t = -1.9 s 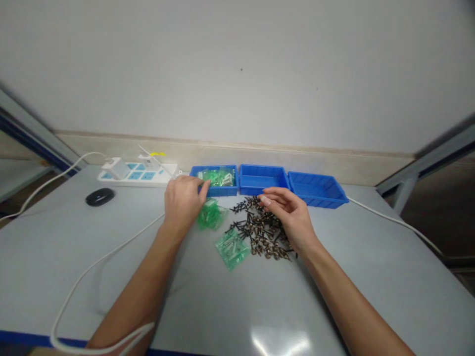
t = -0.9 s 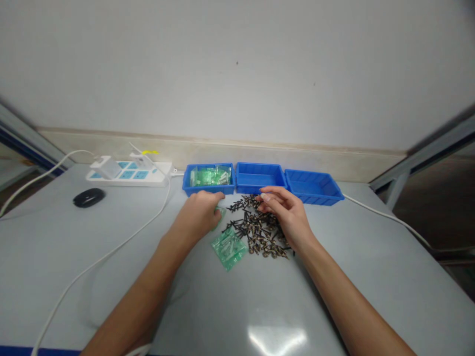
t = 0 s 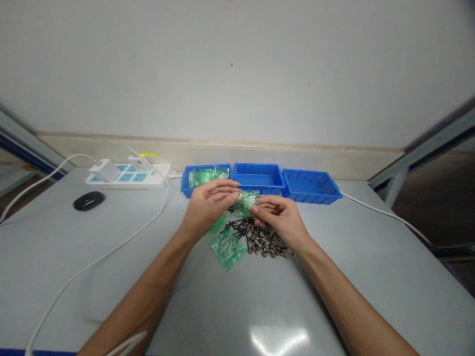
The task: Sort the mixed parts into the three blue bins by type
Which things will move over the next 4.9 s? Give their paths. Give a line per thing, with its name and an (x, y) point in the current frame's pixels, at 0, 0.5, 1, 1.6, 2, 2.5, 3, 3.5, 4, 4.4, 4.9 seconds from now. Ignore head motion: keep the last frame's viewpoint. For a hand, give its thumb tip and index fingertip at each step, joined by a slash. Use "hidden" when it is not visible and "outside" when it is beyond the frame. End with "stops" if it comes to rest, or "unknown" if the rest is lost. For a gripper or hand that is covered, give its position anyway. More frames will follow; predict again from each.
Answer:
green bag of small parts: (246, 202) (209, 176) (209, 177) (209, 177) (209, 177) (209, 177) hidden hidden hidden hidden hidden
green bag of small parts: (217, 224) (217, 224) (217, 224) (208, 204) (241, 208) (242, 198) (194, 179) (207, 180) stops
pale green bag of small parts: hidden hidden hidden (215, 222) (215, 222) (215, 222) (215, 222) (215, 219) (218, 207) (253, 203) (246, 201)
left hand: (241, 197)/(238, 186) (194, 174)/(199, 172) (217, 192)/(217, 187) (212, 203)/(221, 201) (244, 202)/(239, 197) (229, 200)/(227, 203) (211, 228)/(201, 216) (206, 224)/(201, 221) (218, 202)/(214, 202) (246, 202)/(237, 200) (240, 201)/(234, 202)
right hand: (247, 212)/(251, 207) (256, 197)/(253, 199) (258, 196)/(253, 198) (256, 198)/(252, 200) (244, 217)/(244, 212) (248, 202)/(251, 195) (202, 175)/(204, 179) (207, 182)/(208, 178) (223, 176)/(221, 176) (254, 206)/(256, 204) (253, 205)/(255, 196)

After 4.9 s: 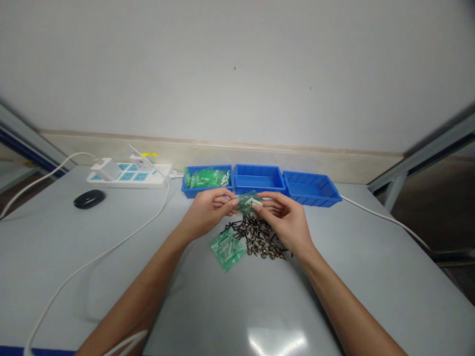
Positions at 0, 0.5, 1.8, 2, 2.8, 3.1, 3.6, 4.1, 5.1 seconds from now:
pale green bag of small parts: (247, 203) (224, 174) (220, 176) (220, 176) hidden hidden hidden hidden hidden
green bag of white wall plugs: (228, 249) (228, 250) (244, 211) (247, 209) (227, 167) (221, 177) stops
black screw: hidden hidden hidden hidden hidden hidden (226, 229) (228, 216) (246, 223)
left hand: (241, 202)/(235, 203) (224, 250)/(215, 236) (241, 210)/(232, 210) (244, 211)/(235, 208) (222, 241)/(221, 230) (220, 236)/(219, 233) (224, 228)/(221, 230) (224, 220)/(229, 218) (243, 223)/(232, 207)
right hand: (254, 206)/(256, 198) (228, 175)/(226, 165) (247, 215)/(246, 210) (251, 211)/(253, 209) (232, 171)/(226, 162) (222, 179)/(224, 182) (256, 201)/(250, 196) (267, 204)/(261, 200) (250, 225)/(247, 220)

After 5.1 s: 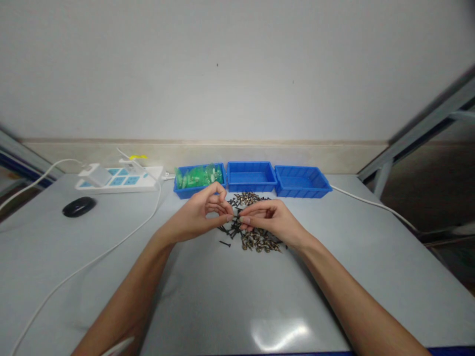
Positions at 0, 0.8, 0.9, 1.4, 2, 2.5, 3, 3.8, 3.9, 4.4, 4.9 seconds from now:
black screw: (236, 218) (256, 175) (256, 175) (256, 175) (256, 175) hidden hidden hidden hidden hidden hidden
black screw: hidden (219, 216) (220, 214) (236, 208) (245, 209) (257, 175) (257, 175) hidden hidden hidden hidden
black screw: hidden hidden hidden hidden hidden (220, 227) (221, 227) (235, 213) (236, 212) hidden hidden
left hand: (235, 219)/(223, 204) (214, 217)/(214, 221) (214, 214)/(214, 219) (234, 209)/(229, 204) (232, 219)/(232, 217) (212, 224)/(216, 226) (214, 225)/(217, 228) (234, 214)/(231, 215) (235, 214)/(232, 214) (224, 221)/(227, 219) (212, 227)/(216, 232)
right hand: (242, 220)/(240, 216) (262, 192)/(260, 189) (261, 192)/(259, 190) (244, 212)/(242, 201) (248, 211)/(245, 206) (259, 196)/(260, 177) (258, 197)/(257, 183) (241, 217)/(238, 210) (241, 217)/(238, 210) (256, 195)/(254, 188) (259, 193)/(256, 188)

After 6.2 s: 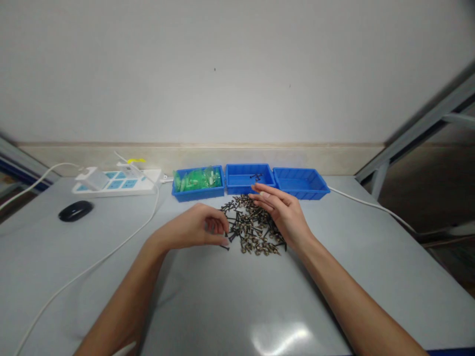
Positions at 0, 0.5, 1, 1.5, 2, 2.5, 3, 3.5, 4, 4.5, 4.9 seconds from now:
black screw: (225, 247) (225, 234) (236, 214) (241, 221) hidden hidden hidden hidden hidden hidden hidden
black screw: hidden hidden hidden hidden hidden (223, 227) (234, 221) hidden hidden hidden hidden
black screw: hidden hidden hidden hidden hidden hidden hidden (228, 242) (231, 233) (238, 215) hidden
left hand: (230, 244)/(227, 238) (224, 234)/(225, 239) (236, 219)/(232, 216) (238, 224)/(234, 220) (218, 236)/(221, 240) (212, 228)/(220, 228) (229, 224)/(227, 224) (222, 242)/(231, 244) (227, 230)/(231, 234) (236, 218)/(233, 219) (220, 210)/(229, 207)
right hand: (259, 193)/(256, 186) (258, 195)/(252, 193) (241, 220)/(238, 212) (243, 221)/(241, 217) (259, 197)/(260, 181) (255, 201)/(252, 196) (238, 225)/(235, 220) (257, 199)/(258, 180) (256, 200)/(253, 189) (241, 219)/(238, 213) (257, 197)/(258, 180)

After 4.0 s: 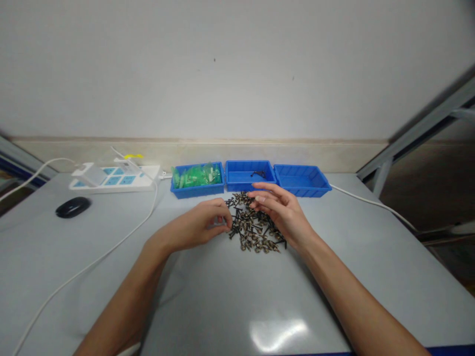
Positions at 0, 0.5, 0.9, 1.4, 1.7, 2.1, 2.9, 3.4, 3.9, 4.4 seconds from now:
black screw: (231, 230) (238, 212) hidden hidden hidden hidden hidden hidden hidden hidden
black screw: hidden hidden (224, 205) (225, 206) (239, 208) (245, 202) hidden hidden hidden hidden
black screw: hidden hidden hidden hidden hidden hidden (224, 205) (238, 208) (245, 207) hidden
left hand: (227, 227)/(231, 231) (236, 215)/(232, 216) (219, 207)/(229, 204) (221, 207)/(228, 208) (232, 211)/(235, 209) (231, 210)/(234, 209) (219, 205)/(221, 208) (233, 208)/(236, 208) (233, 214)/(236, 212) (217, 211)/(220, 211)
right hand: (256, 197)/(253, 185) (241, 216)/(238, 210) (258, 194)/(259, 176) (259, 194)/(256, 184) (245, 210)/(243, 201) (250, 203)/(247, 198) (257, 194)/(254, 186) (242, 215)/(240, 208) (246, 205)/(246, 206) (259, 183)/(257, 173)

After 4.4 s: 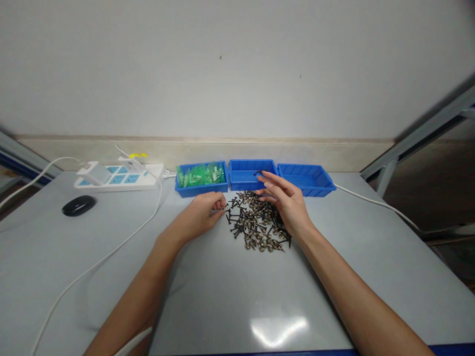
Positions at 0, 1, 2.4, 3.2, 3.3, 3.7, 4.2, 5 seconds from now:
black screw: (228, 209) (227, 208) (244, 212) hidden hidden hidden hidden hidden
black screw: hidden hidden hidden (231, 202) (231, 202) (244, 204) (254, 191) hidden
left hand: (222, 210)/(225, 211) (222, 209)/(224, 211) (241, 212)/(237, 208) (223, 207)/(226, 210) (226, 206)/(229, 208) (237, 206)/(236, 204) (234, 207)/(243, 202) (229, 206)/(235, 207)
right hand: (264, 183)/(262, 172) (261, 188)/(257, 186) (248, 214)/(245, 207) (264, 194)/(262, 188) (263, 195)/(261, 189) (248, 210)/(244, 203) (255, 197)/(254, 188) (264, 191)/(261, 182)

